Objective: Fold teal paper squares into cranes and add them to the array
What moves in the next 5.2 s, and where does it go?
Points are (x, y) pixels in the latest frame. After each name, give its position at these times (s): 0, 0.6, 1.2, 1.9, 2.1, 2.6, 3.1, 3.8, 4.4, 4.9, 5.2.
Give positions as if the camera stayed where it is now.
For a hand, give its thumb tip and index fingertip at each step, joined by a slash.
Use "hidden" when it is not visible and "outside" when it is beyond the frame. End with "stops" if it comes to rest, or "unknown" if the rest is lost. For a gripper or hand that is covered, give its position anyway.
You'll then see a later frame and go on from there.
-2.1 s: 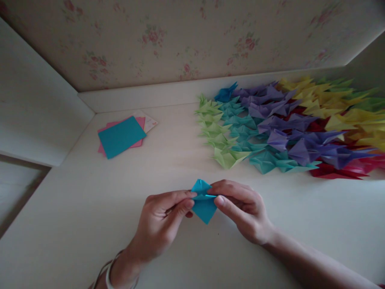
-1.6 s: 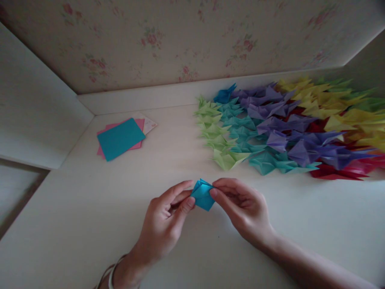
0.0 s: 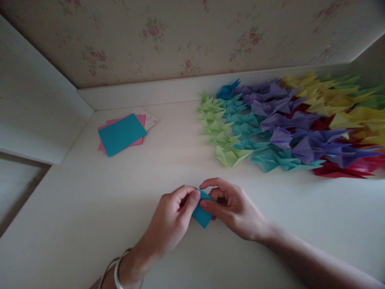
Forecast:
folded teal origami crane: (203, 210) (191, 209) (202, 197) (208, 213) (207, 212) (203, 199) (203, 200) (200, 187) (199, 200) (201, 209) (206, 209)
left hand: (201, 194)/(205, 199) (191, 188)/(194, 187) (195, 195)/(197, 215) (196, 205)/(203, 199) (195, 209)/(200, 204) (197, 195)/(201, 185) (195, 193)/(199, 206) (197, 195)/(200, 184) (198, 197)/(204, 201) (200, 201)/(204, 211) (204, 207)/(206, 217)
right hand: (200, 201)/(198, 192) (202, 226)/(191, 202) (212, 197)/(203, 203) (220, 204)/(212, 201) (223, 211)/(213, 204) (210, 194)/(204, 197) (213, 193)/(207, 193) (206, 192)/(202, 175) (202, 198)/(204, 216) (198, 206)/(196, 216) (198, 219)/(198, 217)

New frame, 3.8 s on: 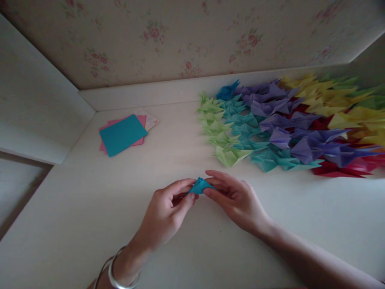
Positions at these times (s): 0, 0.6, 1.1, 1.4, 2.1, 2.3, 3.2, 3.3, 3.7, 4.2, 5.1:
folded teal origami crane: (200, 186) (199, 200) (201, 208) (206, 208) (202, 194) (203, 191) (203, 183) (201, 184) (201, 194) stops
left hand: (197, 194)/(200, 183) (198, 196)/(204, 200) (200, 200)/(204, 210) (204, 206)/(206, 216) (200, 194)/(203, 191) (197, 192)/(200, 193) (193, 191)/(196, 188) (192, 190)/(192, 184) (194, 192)/(196, 190) (197, 196)/(200, 193) (191, 191)/(197, 190)
right hand: (206, 191)/(203, 175) (202, 197)/(205, 215) (198, 205)/(196, 215) (198, 217)/(198, 216) (201, 195)/(199, 210) (203, 191)/(204, 209) (213, 180)/(204, 178) (212, 183)/(205, 179) (206, 191)/(201, 189) (204, 195)/(203, 188) (210, 188)/(207, 192)

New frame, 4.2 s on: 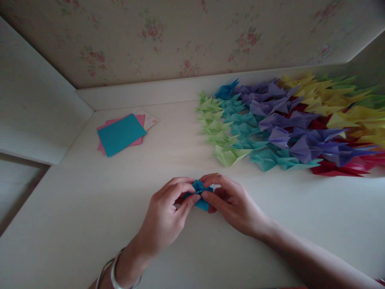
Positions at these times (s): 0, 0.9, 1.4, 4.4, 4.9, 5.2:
folded teal origami crane: (200, 194) (198, 192) (196, 182) (232, 94) stops
left hand: (196, 196)/(199, 193) (190, 190)/(196, 190) (175, 178)/(176, 175) (152, 150)/(155, 148) (117, 147)/(124, 140) (106, 137)/(114, 138)
right hand: (203, 194)/(201, 188) (209, 187)/(206, 192) (221, 176)/(216, 178) (254, 85)/(245, 91) unknown

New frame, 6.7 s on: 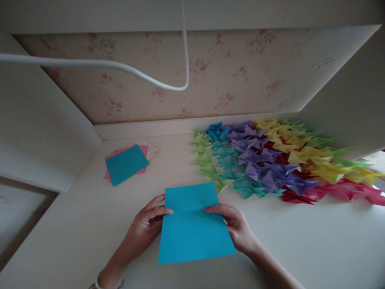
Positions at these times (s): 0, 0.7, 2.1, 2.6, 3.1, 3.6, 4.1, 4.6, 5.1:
teal paper square: (194, 222) (183, 210) (196, 231) (201, 234) (201, 239) (200, 240) (199, 242) (198, 246) (203, 234)
left hand: (170, 220)/(173, 215) (175, 220)/(173, 212) (192, 217)/(187, 195) (193, 219)/(189, 197) (192, 220)/(193, 200) (191, 219)/(194, 203) (191, 220)/(195, 202) (191, 220)/(197, 204) (198, 227)/(198, 201)
right hand: (210, 222)/(204, 214) (208, 207)/(206, 214) (200, 203)/(202, 192) (203, 200)/(204, 195) (203, 203)/(199, 197) (202, 204)/(197, 201) (203, 205)/(197, 203) (202, 205)/(198, 204) (205, 199)/(202, 198)

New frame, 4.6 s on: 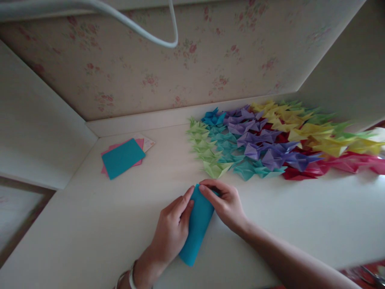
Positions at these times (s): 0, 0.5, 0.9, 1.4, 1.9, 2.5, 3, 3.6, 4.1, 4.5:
teal paper square: (198, 223) (202, 212) (202, 217) (195, 207) (195, 206) (193, 206) (193, 206) (193, 205) (195, 209) (193, 209)
left hand: (191, 204)/(196, 188) (198, 210)/(197, 184) (194, 207)/(199, 187) (186, 199)/(187, 180) (184, 198)/(184, 180) (183, 197)/(183, 180) stops
right hand: (201, 186)/(197, 187) (204, 181)/(201, 181) (202, 182)/(198, 178) (203, 178)/(202, 175) (205, 175)/(202, 175) (204, 176)/(202, 188) (202, 177)/(203, 193) (196, 185)/(199, 198) (206, 173)/(203, 188) (203, 175)/(202, 189)

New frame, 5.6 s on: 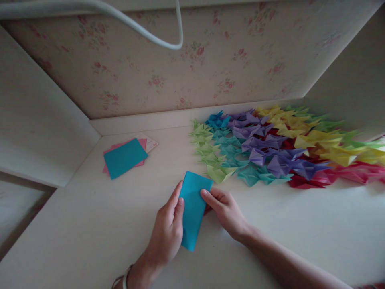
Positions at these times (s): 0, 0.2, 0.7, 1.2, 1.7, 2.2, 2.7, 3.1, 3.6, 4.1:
teal paper square: (194, 209) (192, 208) (190, 207) (188, 205) (187, 204) (184, 202) (183, 201) (180, 199) (187, 203) (197, 213)
left hand: (181, 199)/(182, 182) (180, 198)/(180, 181) (178, 198)/(177, 180) (175, 197)/(173, 179) (174, 196)/(172, 178) (171, 195)/(168, 178) (169, 194)/(166, 177) (168, 193)/(164, 176) (174, 196)/(172, 178) (185, 204)/(185, 184)
right hand: (200, 190)/(202, 206) (198, 193)/(198, 210) (196, 199)/(198, 217) (194, 204)/(197, 222) (191, 211)/(197, 228) (189, 215)/(195, 231) (187, 225)/(193, 241) (186, 229)/(190, 248) (190, 218)/(197, 239) (210, 181)/(210, 199)

